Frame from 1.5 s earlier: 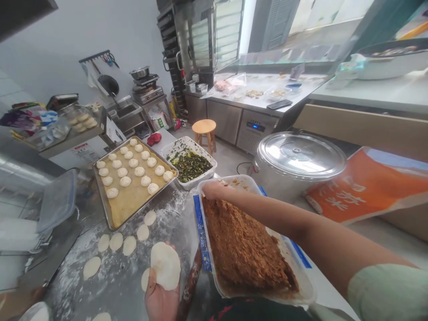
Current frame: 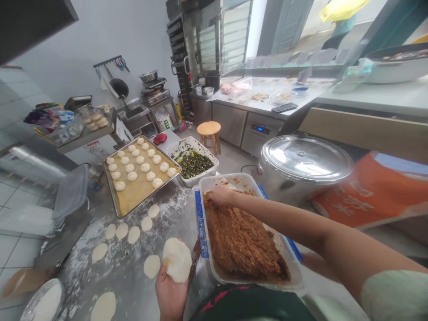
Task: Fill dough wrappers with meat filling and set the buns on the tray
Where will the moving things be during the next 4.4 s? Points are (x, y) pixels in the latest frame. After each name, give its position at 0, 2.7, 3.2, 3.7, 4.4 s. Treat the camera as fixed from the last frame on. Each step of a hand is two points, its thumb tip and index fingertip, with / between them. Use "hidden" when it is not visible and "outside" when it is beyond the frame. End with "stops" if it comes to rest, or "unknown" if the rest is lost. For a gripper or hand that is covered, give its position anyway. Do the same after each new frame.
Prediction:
round dough wrapper: (177, 259) hidden hidden (220, 261) (224, 248)

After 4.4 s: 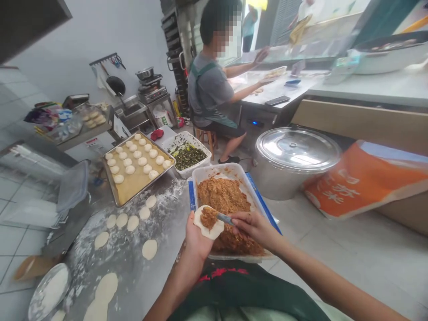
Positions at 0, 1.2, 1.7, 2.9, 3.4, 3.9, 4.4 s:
round dough wrapper: (209, 222) (196, 219) (199, 220) (224, 232) (217, 218) (217, 227) (206, 216)
flat filling spatula: (224, 218) (216, 224) hidden hidden hidden hidden hidden
left hand: (196, 210)/(206, 208) (186, 209)/(196, 206) (196, 211)/(198, 208) (226, 222)/(224, 216) unknown
right hand: (233, 221)/(227, 225) (224, 225)/(231, 232) (273, 226)/(263, 233) (221, 219)/(215, 214) (223, 216)/(221, 215) (221, 223)/(219, 219) (213, 210)/(212, 209)

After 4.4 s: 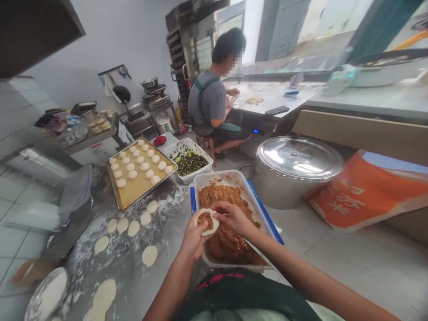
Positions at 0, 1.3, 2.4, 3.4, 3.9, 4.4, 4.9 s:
left hand: (209, 220)/(205, 210) (208, 215)/(205, 208) (208, 214)/(209, 209) (210, 224)/(213, 213) (210, 218)/(212, 214) (196, 208)/(206, 216) (194, 207)/(207, 215)
right hand: (214, 215)/(213, 214) (209, 215)/(208, 217) (210, 214)/(206, 213) (210, 221)/(210, 223) (210, 215)/(209, 217) (209, 220)/(208, 219) (208, 221)/(209, 220)

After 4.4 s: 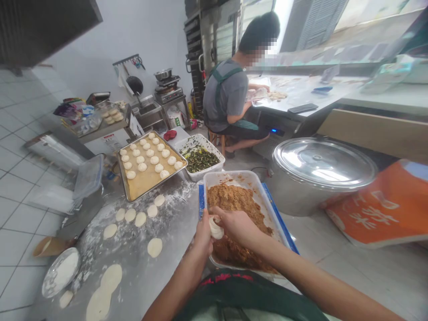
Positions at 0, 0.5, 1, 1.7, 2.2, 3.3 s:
left hand: (206, 208)/(217, 217) (205, 207)/(218, 217) (200, 208)/(216, 219) (200, 209)/(217, 217) (201, 209)/(216, 218) (196, 208)/(214, 216)

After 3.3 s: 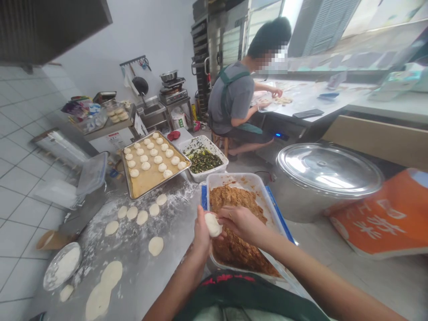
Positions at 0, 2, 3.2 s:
round dough wrapper: (213, 225) (214, 236) (200, 237)
left hand: (200, 207)/(217, 216) (201, 211)/(220, 222) (185, 217)/(205, 225)
right hand: (222, 218)/(222, 226) (221, 227)/(222, 230) (205, 224)/(205, 228)

